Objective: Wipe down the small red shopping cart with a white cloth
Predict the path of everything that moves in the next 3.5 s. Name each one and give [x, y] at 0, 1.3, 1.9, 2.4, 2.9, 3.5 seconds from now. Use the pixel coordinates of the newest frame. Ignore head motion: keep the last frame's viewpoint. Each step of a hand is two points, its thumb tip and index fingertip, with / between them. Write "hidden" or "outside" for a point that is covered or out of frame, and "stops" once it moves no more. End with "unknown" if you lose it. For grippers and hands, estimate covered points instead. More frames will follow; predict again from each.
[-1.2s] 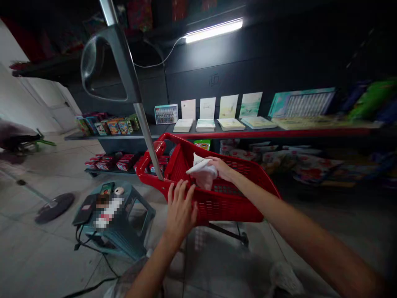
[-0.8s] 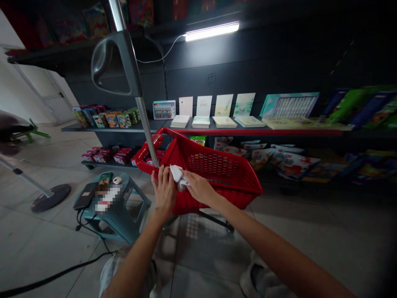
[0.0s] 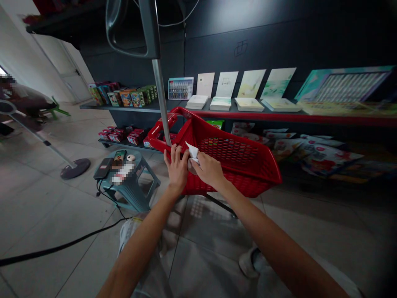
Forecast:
small red shopping cart: [214, 157] [206, 155] [201, 157] [197, 160] [199, 162] [202, 164]
white cloth: [193, 154] [221, 170] [218, 194] [232, 192] [209, 207] [225, 186]
left hand: [185, 160]/[188, 150] [182, 157]/[181, 145] [199, 166]/[178, 154] [179, 164]/[167, 147] unknown
right hand: [192, 160]/[195, 157] [225, 170]/[223, 168] [223, 196]/[220, 194] [240, 195]/[232, 193] [218, 211]/[212, 203] [232, 184]/[222, 185]

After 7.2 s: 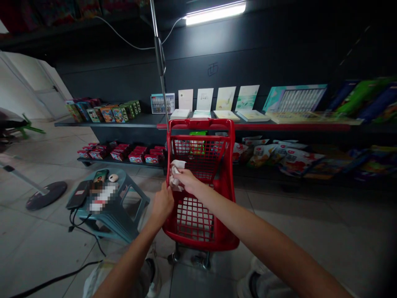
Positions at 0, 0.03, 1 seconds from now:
white cloth: [176, 174] [176, 172] [183, 168]
left hand: [169, 188]/[169, 184] [169, 189]/[169, 185] [176, 200]/[171, 177]
right hand: [171, 177]/[171, 174] [171, 175]/[171, 172] [192, 164]/[187, 162]

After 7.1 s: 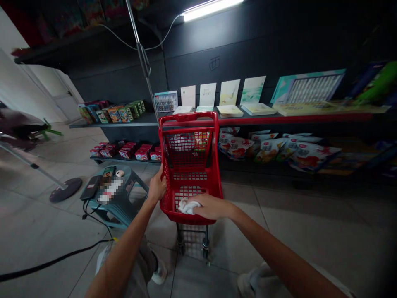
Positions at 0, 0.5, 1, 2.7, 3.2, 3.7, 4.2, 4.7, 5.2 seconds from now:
white cloth: [189, 206] [192, 204] [225, 189] [223, 209] [229, 199] [208, 196] [205, 196] [202, 196] [192, 192]
left hand: [165, 176]/[164, 163] [164, 174]/[162, 163] [169, 179]/[163, 163] [178, 178]/[170, 163] unknown
right hand: [192, 211]/[183, 211] [199, 218]/[189, 211] [231, 202]/[224, 193] [221, 209]/[225, 206] [226, 210]/[226, 201] [218, 201]/[209, 198] [222, 198]/[206, 188] [207, 217]/[197, 208] [203, 199]/[196, 193]

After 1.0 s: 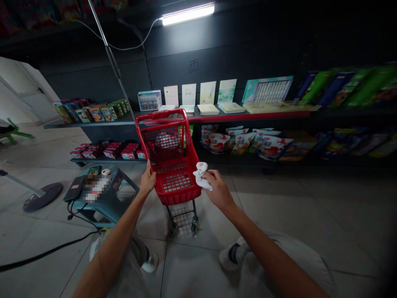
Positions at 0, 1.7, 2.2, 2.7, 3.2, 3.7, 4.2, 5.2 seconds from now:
small red shopping cart: [171, 161] [175, 158] [174, 158] [174, 158] [170, 160] [169, 161] [172, 161] [200, 157]
white cloth: [202, 175] [203, 194] [205, 183] [189, 182] [185, 181] [183, 183] [175, 180] [211, 154]
right hand: [207, 185]/[201, 179] [201, 194]/[205, 192] [203, 192]/[203, 185] [197, 186]/[190, 185] [199, 182]/[186, 175] [187, 199]/[180, 193] [184, 185]/[178, 181] [217, 163]/[211, 155]

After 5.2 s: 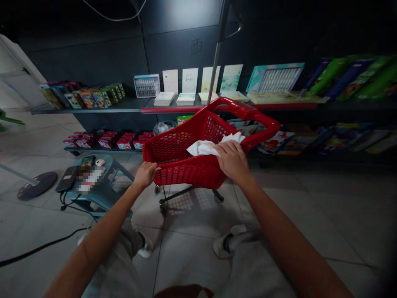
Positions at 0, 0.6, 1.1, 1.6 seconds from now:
small red shopping cart: [198, 149] [214, 149] [211, 152] [214, 150]
white cloth: [211, 147] [179, 156] [213, 152] [165, 161]
left hand: [160, 169]/[156, 173] [171, 165]/[170, 167] [170, 165]/[165, 168] [168, 167]/[166, 169]
right hand: [217, 156]/[211, 148] [172, 164]/[173, 161] [201, 144]/[207, 145] [168, 163]/[171, 166]

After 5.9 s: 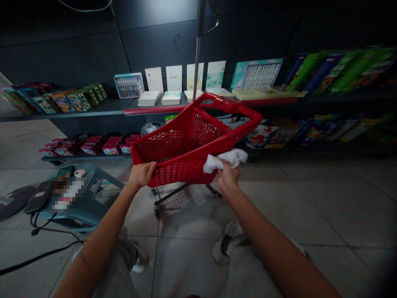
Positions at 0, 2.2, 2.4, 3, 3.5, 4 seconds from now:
small red shopping cart: [186, 147] [174, 149] stops
white cloth: hidden [205, 177] [206, 175] [207, 172] [208, 163] [190, 162]
left hand: [156, 164]/[155, 171] [160, 159]/[157, 161] [161, 159]/[157, 161] [161, 161]/[156, 164] [160, 159]/[156, 162] [165, 160]/[161, 163]

